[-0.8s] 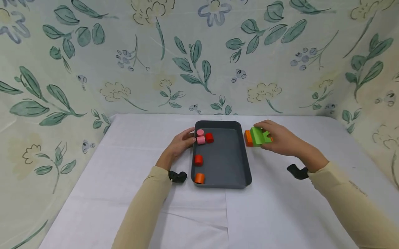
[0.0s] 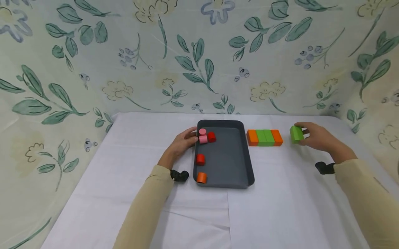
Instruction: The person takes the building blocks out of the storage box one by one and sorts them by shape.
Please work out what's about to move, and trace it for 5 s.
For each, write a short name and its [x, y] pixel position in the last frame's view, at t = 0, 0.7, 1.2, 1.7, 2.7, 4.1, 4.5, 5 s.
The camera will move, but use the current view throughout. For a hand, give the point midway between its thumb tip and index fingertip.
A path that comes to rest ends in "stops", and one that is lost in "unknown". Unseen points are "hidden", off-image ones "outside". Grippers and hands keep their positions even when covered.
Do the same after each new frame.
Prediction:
green rectangular block: [297, 134] [290, 136] [287, 137] stops
right hand: [301, 134] [294, 136] [292, 137] [288, 137] [289, 134] [215, 164] [208, 175] [209, 182]

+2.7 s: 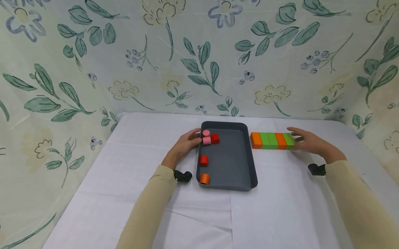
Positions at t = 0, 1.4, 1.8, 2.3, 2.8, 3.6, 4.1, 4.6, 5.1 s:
orange cylinder block: [204, 178] [204, 178] [204, 178] [208, 179] [211, 175] [240, 149] [273, 149] [263, 156] [260, 157]
right hand: [293, 138] [218, 166] [211, 177] [212, 184] [212, 180] [241, 153] [274, 151] [266, 156] [262, 157]

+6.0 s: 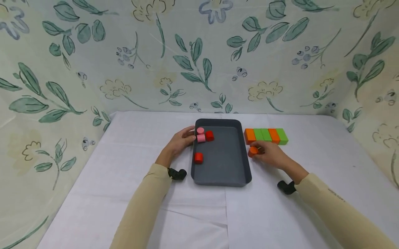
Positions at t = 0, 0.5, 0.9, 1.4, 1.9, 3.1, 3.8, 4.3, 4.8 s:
red cylinder block: [198, 158] [198, 158] [198, 158] [198, 158] [199, 159] [228, 146] [269, 148] [265, 151] [263, 151]
right hand: [256, 152] [247, 145] [216, 148] [202, 156] [201, 161] [228, 149] [271, 150] [269, 152] [267, 152]

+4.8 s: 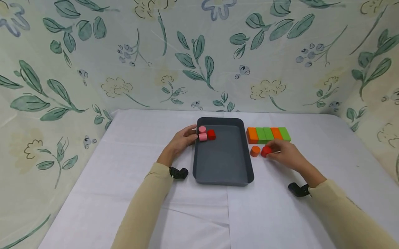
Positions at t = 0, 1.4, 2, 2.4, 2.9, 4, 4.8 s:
pink cylinder block: [203, 137] [203, 137] [203, 137] [203, 137] [203, 137] [202, 139] [223, 134]
right hand: [270, 151] [271, 146] [246, 138] [226, 137] [208, 137] [202, 139] [224, 135]

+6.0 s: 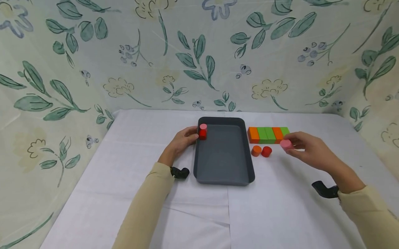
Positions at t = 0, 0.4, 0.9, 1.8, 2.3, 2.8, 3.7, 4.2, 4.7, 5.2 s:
pink cylinder block: [286, 145] [284, 149] [278, 150] stops
red cylinder block: [203, 135] [203, 135] [203, 135] [203, 135] [203, 135] [203, 135] [200, 135] [200, 134] [200, 134] [209, 129]
right hand: [288, 146] [285, 149] [280, 151] [280, 152] [274, 136] [233, 130] [207, 134] [206, 134] [205, 134] [214, 129]

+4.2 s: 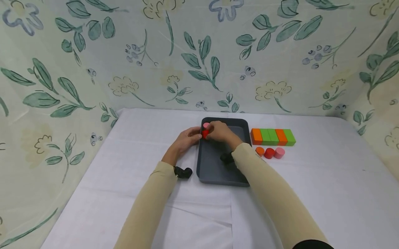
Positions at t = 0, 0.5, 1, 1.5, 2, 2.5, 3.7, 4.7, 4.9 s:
red cylinder block: [205, 133] [205, 133] [214, 129] [240, 133] [280, 136] [299, 148] [289, 152] [289, 153] hidden
right hand: [210, 134] [209, 134] [217, 130] [244, 133] [281, 138] [300, 149] [291, 153] [271, 136] [249, 132]

